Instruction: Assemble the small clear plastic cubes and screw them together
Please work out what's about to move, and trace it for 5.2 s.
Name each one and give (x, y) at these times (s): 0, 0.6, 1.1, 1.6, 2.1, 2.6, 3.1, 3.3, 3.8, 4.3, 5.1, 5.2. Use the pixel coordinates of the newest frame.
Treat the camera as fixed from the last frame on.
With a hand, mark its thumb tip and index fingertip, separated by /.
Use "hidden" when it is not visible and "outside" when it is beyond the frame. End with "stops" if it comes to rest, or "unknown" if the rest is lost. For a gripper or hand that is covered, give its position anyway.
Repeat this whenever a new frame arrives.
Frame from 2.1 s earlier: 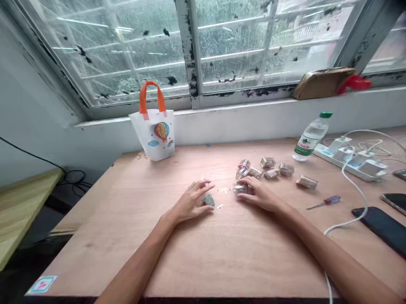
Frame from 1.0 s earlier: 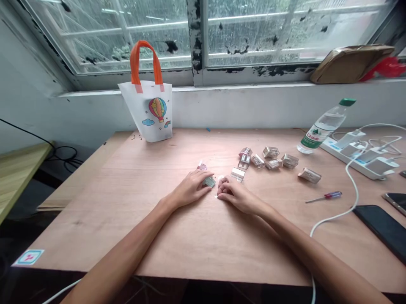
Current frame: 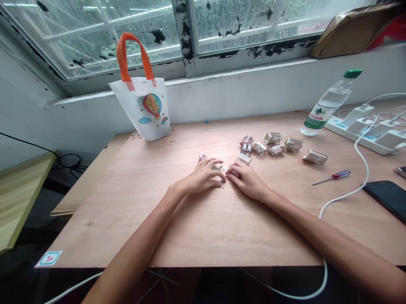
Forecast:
green plastic sharpener block: (216, 168) hidden hidden hidden hidden hidden (212, 170) (217, 172) (226, 167) (229, 167) (205, 153) (207, 155)
left hand: (222, 185)/(225, 184) (226, 178)/(226, 179) (227, 177)/(225, 179) (226, 174)/(224, 174) (226, 174)/(223, 174) (229, 177)/(220, 177) (210, 173)/(217, 161) (215, 175)/(219, 168) (230, 174)/(228, 162) (233, 176)/(229, 163) (212, 159)/(203, 148) (214, 160)/(206, 150)
right hand: (229, 175)/(226, 178) (226, 176)/(227, 178) (227, 176)/(226, 178) (228, 174)/(228, 174) (227, 176)/(225, 177) (228, 175)/(226, 180) (232, 167)/(233, 172) (232, 167)/(234, 174) (234, 164)/(237, 171) (239, 160)/(239, 164) (229, 169)/(227, 165) (230, 167)/(229, 166)

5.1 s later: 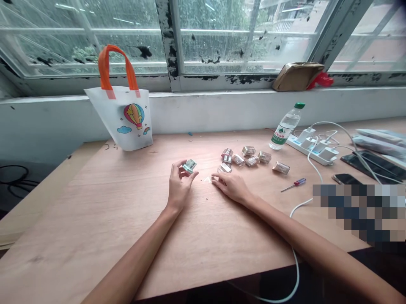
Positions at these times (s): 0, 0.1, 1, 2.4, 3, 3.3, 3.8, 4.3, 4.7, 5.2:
green plastic sharpener block: (190, 165) (192, 167) (203, 176) (211, 179) (219, 186) (220, 190) (215, 189) stops
small red and purple screwdriver: (295, 184) (295, 184) (295, 184) (295, 184) (295, 184) (297, 184) (225, 173) stops
left hand: (197, 171)/(188, 161) (199, 173)/(191, 163) (213, 183)/(206, 168) (214, 185)/(214, 170) (223, 195)/(221, 181) (223, 201)/(224, 185) (219, 197)/(219, 184) stops
right hand: (213, 181)/(210, 177) (214, 179)/(213, 178) (216, 173)/(217, 174) (213, 180)/(213, 173) (285, 169)/(296, 172) (293, 177)/(296, 173) (233, 163)/(234, 155) (232, 168)/(233, 160) stops

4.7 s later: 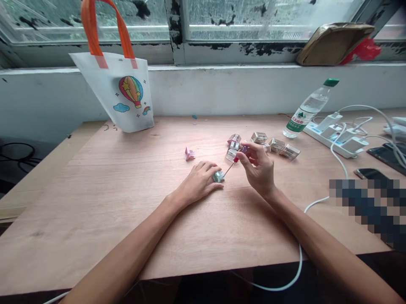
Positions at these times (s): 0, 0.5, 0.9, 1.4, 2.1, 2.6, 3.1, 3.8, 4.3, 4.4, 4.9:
small red and purple screwdriver: (235, 160) (235, 162) (235, 164) (239, 167) (241, 166) (241, 167) (240, 168) (244, 165) (242, 165) (242, 165) (240, 161)
right hand: (239, 155)/(241, 145) (239, 155)/(241, 145) (241, 158)/(239, 148) (244, 159)/(240, 150) (241, 156)/(239, 144) (247, 154)/(239, 146) (251, 154)/(240, 145) (249, 154)/(239, 144) (247, 155)/(240, 143) (244, 157)/(241, 143) (243, 156)/(240, 151)

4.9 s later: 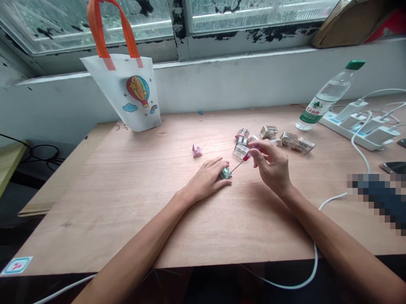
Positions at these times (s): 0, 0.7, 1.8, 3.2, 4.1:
green plastic sharpener block: (226, 173) (225, 173) (225, 173) (200, 150) (204, 153)
left hand: (232, 184)/(232, 169) (232, 183)/(232, 166) (232, 183)/(234, 167) (206, 156)/(201, 147) (210, 161)/(205, 149)
right hand: (251, 151)/(247, 146) (254, 152)/(247, 137) (247, 154)/(245, 143) (214, 163)/(214, 163) (221, 170)/(219, 170)

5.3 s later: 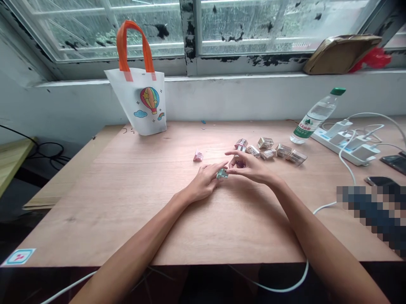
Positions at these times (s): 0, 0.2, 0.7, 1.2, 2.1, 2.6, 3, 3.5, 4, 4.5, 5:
green plastic sharpener block: (222, 174) (222, 173) (222, 170) (220, 171) (219, 166) (218, 165) (208, 156) (211, 157) (211, 157) (214, 162) (214, 164)
left hand: (221, 179)/(232, 162) (223, 179)/(233, 163) (225, 178)/(229, 161) (225, 177)/(229, 161) (223, 174)/(223, 160) (222, 173)/(223, 159) (214, 164)/(208, 152) (215, 165)/(210, 152) (214, 166)/(212, 153) (218, 169)/(218, 157) (218, 169)/(220, 158)
right hand: (227, 171)/(224, 157) (227, 173)/(223, 160) (226, 168)/(225, 164) (225, 168)/(221, 167) (223, 162)/(226, 167) (221, 163)/(226, 166) (222, 164)/(223, 164) (215, 167)/(216, 169) (221, 159)/(221, 161) stops

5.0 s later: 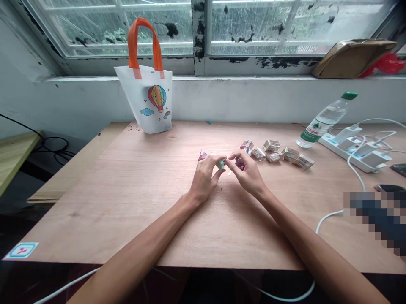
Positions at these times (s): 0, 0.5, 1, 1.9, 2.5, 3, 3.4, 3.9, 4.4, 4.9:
green plastic sharpener block: (221, 164) (222, 165) (222, 164) (230, 169) (232, 173) (232, 174) (230, 172) (229, 171) stops
small red and purple screwdriver: (240, 165) hidden hidden (264, 154) (258, 158) (250, 158) (248, 156) stops
left hand: (224, 169)/(227, 158) (227, 171)/(228, 159) (228, 172)/(227, 158) (232, 176)/(234, 164) (236, 181)/(236, 168) (237, 182)/(237, 168) (236, 182)/(235, 168) (234, 181)/(233, 167) stops
right hand: (227, 161)/(229, 162) (227, 161)/(225, 162) (226, 162)/(226, 164) (267, 147)/(272, 144) (257, 154)/(265, 147) (259, 154)/(253, 141) (258, 151)/(257, 136) (254, 153)/(253, 144) (256, 153)/(252, 139) (252, 153)/(259, 139)

